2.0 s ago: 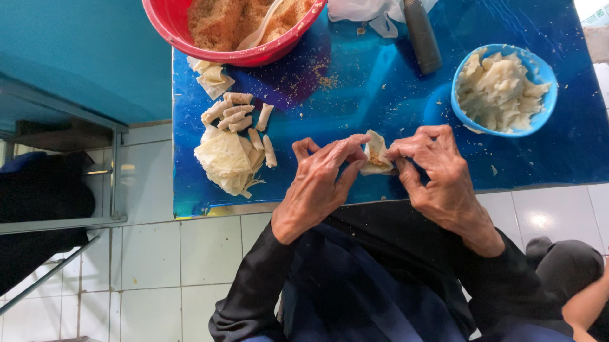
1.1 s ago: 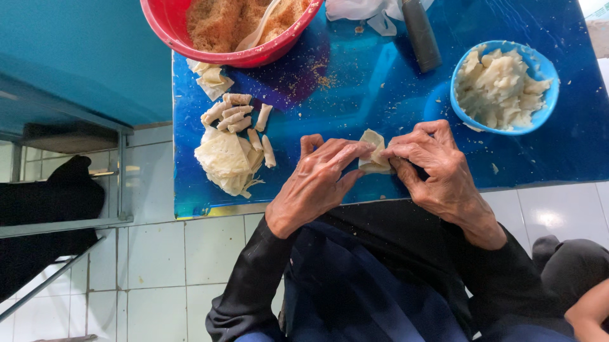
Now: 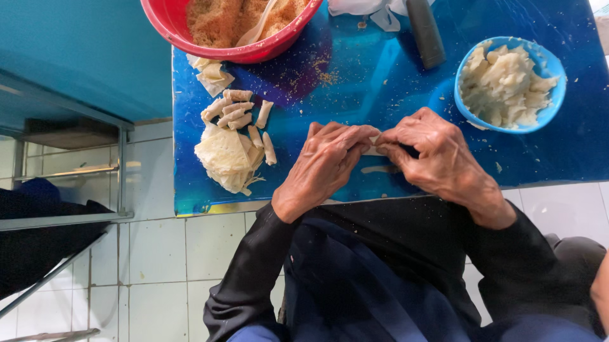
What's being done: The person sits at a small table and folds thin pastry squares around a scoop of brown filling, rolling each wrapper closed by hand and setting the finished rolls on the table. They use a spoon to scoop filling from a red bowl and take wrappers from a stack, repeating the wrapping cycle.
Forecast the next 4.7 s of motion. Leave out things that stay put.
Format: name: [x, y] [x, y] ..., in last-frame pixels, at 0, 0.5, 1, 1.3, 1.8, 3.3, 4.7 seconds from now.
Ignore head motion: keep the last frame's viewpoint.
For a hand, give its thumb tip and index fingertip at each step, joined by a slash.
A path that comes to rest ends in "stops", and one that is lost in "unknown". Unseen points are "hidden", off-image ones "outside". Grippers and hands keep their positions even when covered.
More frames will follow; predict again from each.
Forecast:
thin pastry wrapper: [375, 145] [375, 147] [373, 139] [374, 140] [376, 140] [367, 120] [395, 128]
left hand: [365, 149]/[376, 132] [362, 156]/[375, 134] [365, 151]/[369, 139] [369, 157]/[367, 144] [359, 149]/[370, 136] [340, 141]/[351, 91] [354, 145]/[358, 100]
right hand: [384, 151]/[381, 141] [381, 147]/[375, 135] [386, 149]/[377, 138] [386, 148]/[377, 138] [387, 139]/[382, 132] [371, 142]/[368, 110] [401, 133]/[396, 122]

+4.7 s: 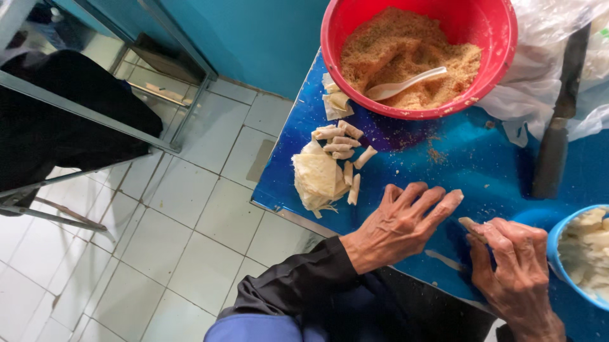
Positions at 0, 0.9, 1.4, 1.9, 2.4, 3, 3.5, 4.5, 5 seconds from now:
thin pastry wrapper: [473, 228] [411, 181] [337, 147] hidden hidden hidden hidden hidden hidden
thin pastry wrapper: hidden hidden hidden [308, 177] [320, 174] [442, 233] [454, 241] stops
left hand: [427, 222]/[457, 192] [328, 170]/[308, 141] [301, 170]/[302, 156] [294, 185]/[300, 143] [305, 187]/[300, 147] [372, 238]/[385, 219] [429, 253]/[438, 237] [427, 254]/[434, 240] [426, 254]/[434, 241]
right hand: [475, 234]/[479, 225] [413, 190]/[419, 179] [336, 165]/[334, 152] [316, 198]/[313, 187] [348, 164]/[343, 163] [468, 251]/[456, 246] [585, 312]/outside [472, 255]/[465, 237] [485, 250]/[471, 231]

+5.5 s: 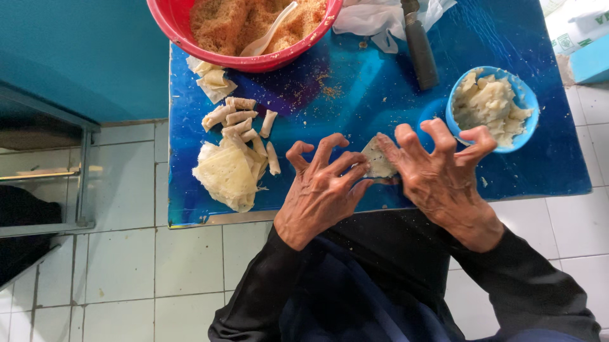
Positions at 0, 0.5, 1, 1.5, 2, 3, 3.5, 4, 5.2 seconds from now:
white plastic spoon: [269, 32] [269, 32] [269, 32] [269, 32] [269, 32] [272, 17] [285, 11] [404, 100] [412, 153]
left hand: [368, 185]/[365, 171] [369, 186]/[367, 170] [368, 187]/[366, 170] [370, 186]/[367, 169] [371, 187]/[364, 173] [371, 186]/[367, 170] [368, 180]/[366, 170] [365, 183]/[364, 151] [360, 181]/[354, 156]
right hand: [402, 153]/[389, 143] [476, 160]/[479, 149] [404, 139]/[388, 136] [508, 170]/[497, 156] [405, 111]/[408, 105] outside/[286, 3] outside [451, 80]/[437, 83] [453, 164]/[435, 156]

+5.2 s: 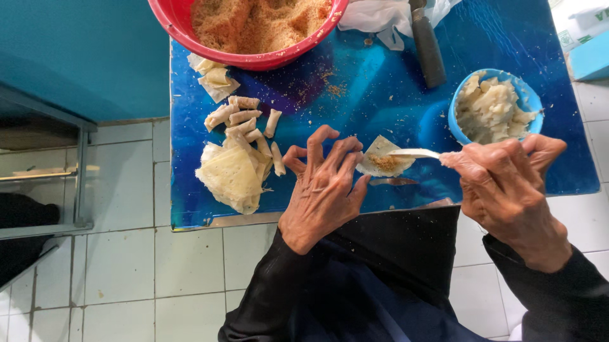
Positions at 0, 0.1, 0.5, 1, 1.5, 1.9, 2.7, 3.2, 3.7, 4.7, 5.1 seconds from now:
thin pastry wrapper: [384, 160] [386, 159] [385, 158] [384, 159] [387, 158] [383, 158] [383, 157] [382, 158] [385, 156] [382, 148] [382, 146]
white plastic spoon: [419, 153] [419, 144] [311, 15] [279, 32] stops
left hand: [366, 181]/[361, 157] [364, 183]/[361, 157] [361, 177]/[356, 159] [362, 175]/[358, 160] [360, 172]/[361, 165] [362, 169]/[365, 156] [368, 171]/[383, 143] [366, 176]/[379, 151] [370, 167]/[372, 159] [372, 162]/[373, 153] [373, 157]/[373, 150]
right hand: [462, 164]/[443, 156] [464, 155]/[448, 148] [345, 12]/[328, 2] [420, 164]/[418, 145] [411, 161]/[415, 159] [404, 166]/[411, 159] [394, 172]/[393, 161] [390, 175]/[394, 163] [389, 181]/[390, 162] [392, 155]/[386, 147] [385, 157]/[388, 148]

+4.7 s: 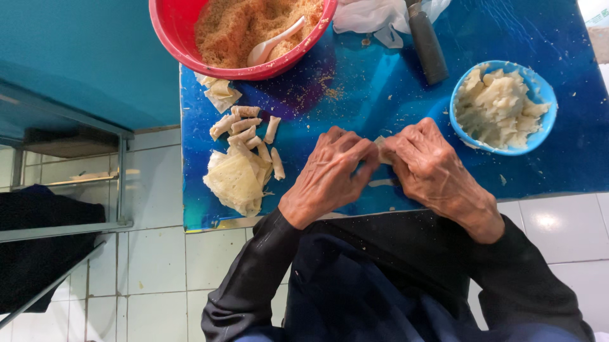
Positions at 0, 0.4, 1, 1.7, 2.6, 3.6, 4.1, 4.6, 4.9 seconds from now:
thin pastry wrapper: [382, 150] [381, 147] [383, 148] [383, 152] [384, 149] [380, 132] [384, 135] [342, 149] [255, 139]
left hand: [371, 164]/[372, 155] [373, 159]/[372, 152] [369, 166]/[375, 156] [373, 164]/[377, 154] [371, 159]/[375, 147] [336, 149]/[352, 108] [340, 173]/[335, 141] [240, 166]/[209, 142] [239, 168]/[216, 144]
right hand: [392, 156]/[385, 148] [385, 159]/[386, 149] [388, 158]/[392, 148] [385, 163]/[389, 155] [390, 156]/[389, 148] [387, 143]/[381, 115] [391, 141]/[389, 127] [352, 156]/[348, 141] [265, 144]/[261, 132]

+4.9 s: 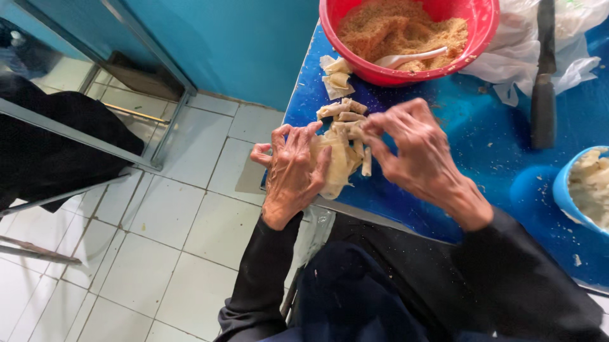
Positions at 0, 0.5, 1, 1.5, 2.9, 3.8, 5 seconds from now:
thin pastry wrapper: hidden hidden [324, 158] [325, 160] [462, 202] [464, 204] [456, 203]
left hand: [328, 151]/[319, 122] [311, 143]/[317, 121] [307, 140]/[316, 121] [306, 141]/[317, 124] [434, 226]/[444, 203] [437, 227]/[445, 203] [441, 224]/[446, 208]
right hand: [369, 138]/[371, 127] [338, 173]/[335, 158] [331, 184]/[327, 171] [336, 172]/[337, 167] [583, 243]/outside [529, 251]/[550, 229] [473, 207]/[459, 182]

